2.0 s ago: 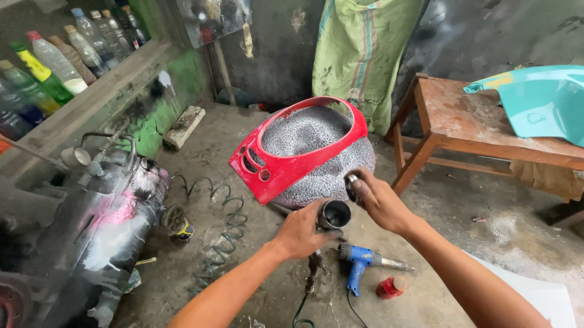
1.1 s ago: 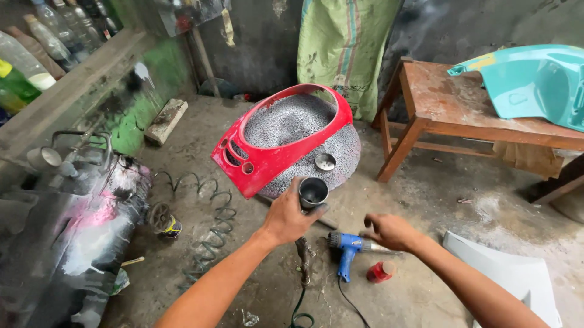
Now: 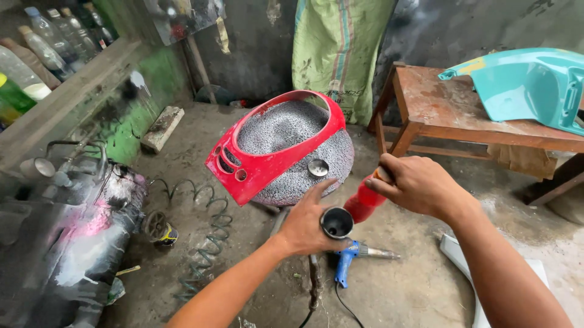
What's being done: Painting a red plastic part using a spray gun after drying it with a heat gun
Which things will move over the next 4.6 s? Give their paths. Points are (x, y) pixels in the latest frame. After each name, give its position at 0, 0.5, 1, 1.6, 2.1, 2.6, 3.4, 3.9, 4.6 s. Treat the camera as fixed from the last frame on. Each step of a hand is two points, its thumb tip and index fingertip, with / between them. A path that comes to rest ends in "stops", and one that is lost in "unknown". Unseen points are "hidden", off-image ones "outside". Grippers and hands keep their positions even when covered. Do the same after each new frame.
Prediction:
metal spray gun with paint cup: (334, 226) (340, 244) (331, 238) (332, 238) (328, 236) (331, 242) (329, 238) (327, 241) (332, 241)
red paint bottle: (366, 200) (334, 203) (326, 202) (323, 202) (322, 201) (326, 206) (325, 207) (321, 201) (318, 192)
orange bottle cap: (381, 174) hidden hidden hidden hidden hidden hidden (329, 182) (324, 172)
left hand: (349, 248)/(344, 214) (350, 264)/(351, 235) (340, 257)/(341, 229) (341, 255)/(342, 226) (337, 255)/(336, 231) (338, 262)/(341, 235) (338, 259)/(340, 223) (342, 263)/(334, 233) (347, 258)/(347, 209)
right hand: (371, 181)/(392, 178) (328, 177)/(356, 178) (331, 171)/(347, 180) (317, 171)/(347, 180) (328, 172)/(340, 179) (331, 175)/(337, 180) (327, 182)/(342, 185) (355, 173)/(356, 189) (326, 287)/(317, 281)

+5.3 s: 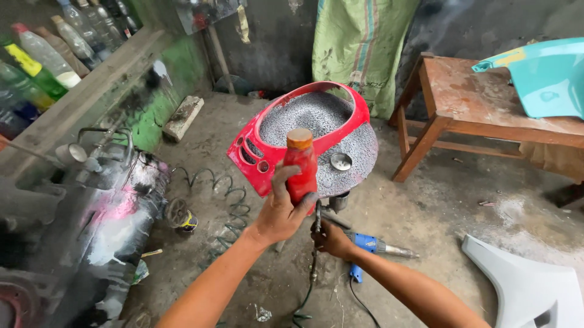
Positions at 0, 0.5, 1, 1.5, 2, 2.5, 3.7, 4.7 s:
red paint bottle: (300, 170) (283, 180) (286, 188) (301, 198) (327, 206) (322, 241) (327, 218) (338, 217)
orange bottle cap: (299, 138) (281, 155) (284, 167) (305, 185) (327, 199) hidden (339, 196) (357, 153)
left hand: (316, 197)/(297, 170) (301, 197)/(274, 155) (306, 199)/(288, 172) (315, 212)/(305, 187) (340, 213)/(337, 207) (350, 220)/(347, 226) (345, 227)/(344, 212) (355, 226)/(348, 214)
right hand: (314, 233)/(314, 231) (293, 221)/(295, 218) (311, 231)/(314, 231) (340, 237)/(349, 240) (310, 199)/(353, 204) (333, 199)/(347, 193) (348, 207)/(340, 193) (367, 220)/(360, 201)

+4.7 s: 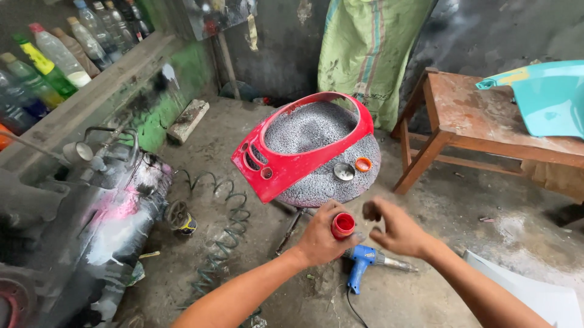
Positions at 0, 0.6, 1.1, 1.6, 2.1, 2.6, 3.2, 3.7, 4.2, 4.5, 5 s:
metal spray gun with paint cup: hidden (303, 219) (303, 220) (305, 223) (345, 234) (344, 233) (348, 230) stops
red paint bottle: (342, 228) (366, 239) (384, 230) (390, 225) (405, 218) (415, 211) (416, 207) (418, 203) stops
left hand: (359, 238)/(353, 226) (356, 252)/(351, 222) (311, 220)/(296, 209) (308, 221)/(304, 220) (338, 245)/(339, 226) (336, 242)/(335, 224) (340, 242)/(338, 221) stops
right hand: (371, 232)/(364, 214) (357, 256)/(358, 234) (375, 247)/(375, 224) (379, 241)/(384, 215) (394, 234)/(406, 201) (417, 224)/(412, 189) (422, 218)/(417, 183) (425, 213)/(416, 179) (428, 208)/(416, 177) stops

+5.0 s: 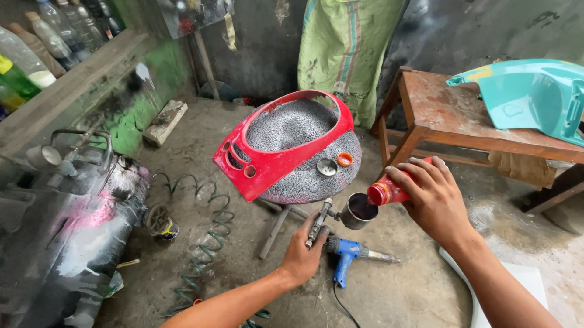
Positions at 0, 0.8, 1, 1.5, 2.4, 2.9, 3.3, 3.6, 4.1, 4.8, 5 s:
metal spray gun with paint cup: (332, 218) (332, 218) (332, 218) (327, 216) (321, 210) (327, 214) (330, 216) (327, 217) (316, 217) stops
red paint bottle: (394, 189) (395, 187) (395, 187) (387, 199) (344, 246) (337, 240) (336, 240) (331, 241) (321, 239) stops
orange bottle cap: (345, 159) (345, 159) (345, 159) (345, 159) (345, 159) (345, 159) (345, 159) (345, 159) (345, 159) (363, 152) (366, 180)
left hand: (327, 231)/(325, 211) (327, 232)/(325, 211) (327, 231)/(325, 211) (326, 231)/(322, 211) (334, 241)/(318, 200) (345, 266)/(320, 205) (346, 266)/(319, 206) (341, 264)/(317, 209) (332, 261)/(308, 206) stops
right hand: (405, 195)/(391, 166) (405, 191)/(392, 164) (405, 191)/(393, 164) (377, 216)/(384, 181) (339, 264)/(337, 229) (330, 268)/(348, 225) (330, 267)/(344, 224) (337, 267)/(344, 230) (352, 176)/(354, 149) (360, 161)/(358, 147) (372, 192)/(372, 179)

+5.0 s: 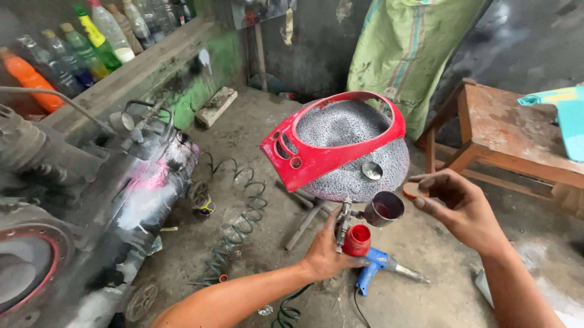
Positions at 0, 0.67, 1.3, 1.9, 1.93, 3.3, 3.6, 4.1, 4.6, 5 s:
metal spray gun with paint cup: (356, 218) (360, 217) (362, 218) (361, 220) (362, 220) (361, 221) (360, 230) (357, 231) (353, 230) (352, 228)
round metal cup lid: (371, 170) (371, 170) (371, 170) (371, 170) (371, 170) (371, 170) (371, 170) (371, 170) (369, 173) (400, 177)
red paint bottle: (357, 241) (368, 242) (366, 238) (364, 243) (365, 243) (421, 235) (409, 249) stops
orange bottle cap: (415, 190) hidden hidden hidden hidden hidden hidden (418, 245) stops
left hand: (364, 264)/(346, 205) (368, 263)/(350, 205) (368, 266)/(352, 208) (367, 266)/(353, 211) (367, 266)/(353, 211) (359, 237)/(356, 229) (357, 245)/(356, 238) (356, 246)/(357, 236) (351, 245)/(352, 233) (347, 245)/(341, 224)
right hand: (419, 205)/(422, 191) (377, 249)/(361, 222) (364, 244)/(380, 233) (364, 250)/(377, 240) (364, 249)/(377, 240) (415, 236)/(421, 231) (410, 250)/(411, 242) (411, 248)/(423, 234) (362, 186)/(373, 166) (403, 186)/(399, 166)

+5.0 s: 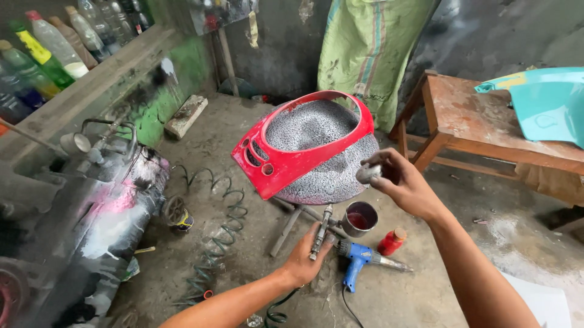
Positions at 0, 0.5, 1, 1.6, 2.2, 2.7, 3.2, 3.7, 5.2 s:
metal spray gun with paint cup: (332, 227) (339, 222) (339, 221) (337, 218) (341, 193) (347, 188) (350, 186) (346, 179) (182, 156)
round metal cup lid: (369, 173) (370, 204) (372, 201) (363, 200) (375, 160) (376, 148) (372, 145) (371, 138) (169, 117)
left hand: (329, 245)/(321, 225) (335, 241)/(326, 219) (338, 238)/(334, 221) (337, 232)/(336, 219) (352, 221)/(335, 192) (353, 224)/(344, 187) (337, 216)/(342, 183) (332, 209)/(326, 182) (151, 181)/(125, 163)
right hand: (374, 181)/(368, 162) (374, 229)/(358, 198) (372, 224)/(356, 198) (363, 220)/(352, 194) (341, 256)/(338, 223) (344, 234)/(338, 197) (339, 222)/(338, 191) (334, 211)/(333, 180) (174, 174)/(175, 164)

